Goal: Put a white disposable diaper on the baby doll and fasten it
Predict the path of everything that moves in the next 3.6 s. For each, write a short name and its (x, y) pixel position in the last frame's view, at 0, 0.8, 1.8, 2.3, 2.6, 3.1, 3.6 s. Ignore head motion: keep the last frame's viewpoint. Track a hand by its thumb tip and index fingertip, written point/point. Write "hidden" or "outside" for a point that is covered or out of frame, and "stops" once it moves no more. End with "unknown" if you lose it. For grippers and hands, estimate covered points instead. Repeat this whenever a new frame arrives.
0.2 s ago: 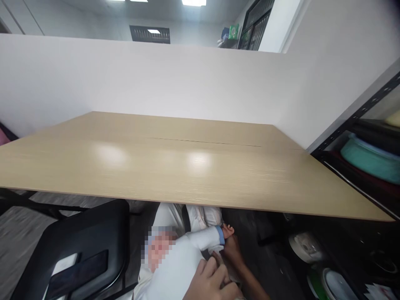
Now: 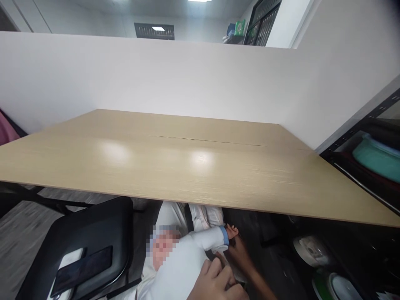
baby doll in white outfit: (183, 271) (183, 272) outside (226, 241) (213, 201) (206, 182) (203, 155)
left hand: (243, 294)/(235, 290) outside/(229, 294) outside/(147, 283) (180, 206)/(182, 185) (184, 176)/(186, 167) (182, 166)/(181, 159) (184, 147)/(181, 142)
right hand: (224, 239)/(221, 228) (234, 250)/(235, 221) (214, 253)/(196, 233) (263, 207)/(260, 193) (245, 187)/(246, 178) (229, 173)/(230, 168) (220, 150)/(221, 147)

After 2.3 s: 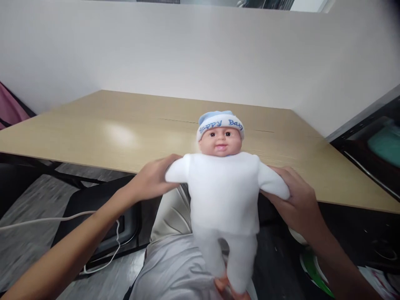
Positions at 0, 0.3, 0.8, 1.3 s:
baby doll in white outfit: (224, 212) (214, 181) (208, 163) (206, 138)
left hand: (183, 182)/(185, 163) (187, 157)/(189, 148) (185, 147)/(184, 141) (187, 130)/(184, 125)
right hand: (262, 185)/(260, 172) (246, 169)/(248, 161) (231, 156)/(233, 151) (224, 133)/(225, 131)

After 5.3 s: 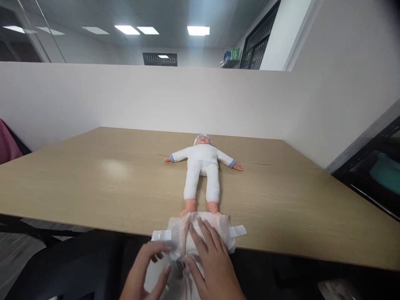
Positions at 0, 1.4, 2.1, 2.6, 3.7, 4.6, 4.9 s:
baby doll in white outfit: (202, 162) (202, 149) (204, 152) (201, 154) (199, 158) stops
white disposable diaper: (195, 248) (196, 222) hidden hidden (199, 185) (198, 184) (199, 177)
right hand: (191, 258)/(188, 228) (194, 225)/(187, 203) unknown

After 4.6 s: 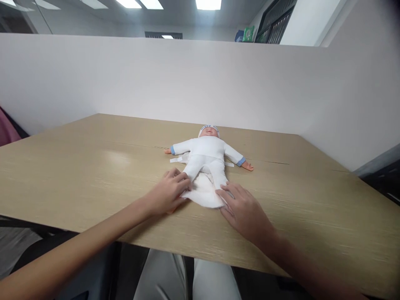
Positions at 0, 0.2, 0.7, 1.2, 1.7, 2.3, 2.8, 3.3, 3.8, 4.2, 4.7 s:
white disposable diaper: (204, 187) (205, 178) (207, 157) (205, 159) (205, 165) (205, 167) stops
left hand: (187, 196)/(190, 192) (194, 171)/(193, 173) (205, 139)/(202, 144) (200, 140)/(200, 147) (197, 145)/(199, 153) (198, 146)/(193, 151) (230, 159)/(223, 158) (227, 170)/(222, 160) (226, 167)/(222, 158) (227, 166)/(220, 159) (226, 166)/(223, 156)
right hand: (221, 205)/(216, 196) (226, 179)/(224, 185) (220, 147)/(218, 150) (217, 146)/(214, 151) (219, 150)/(219, 155) (231, 170)/(234, 171) (226, 173)/(235, 177) (232, 160)/(238, 170) (222, 155)/(224, 164) (222, 154)/(224, 163) (225, 160)/(220, 160)

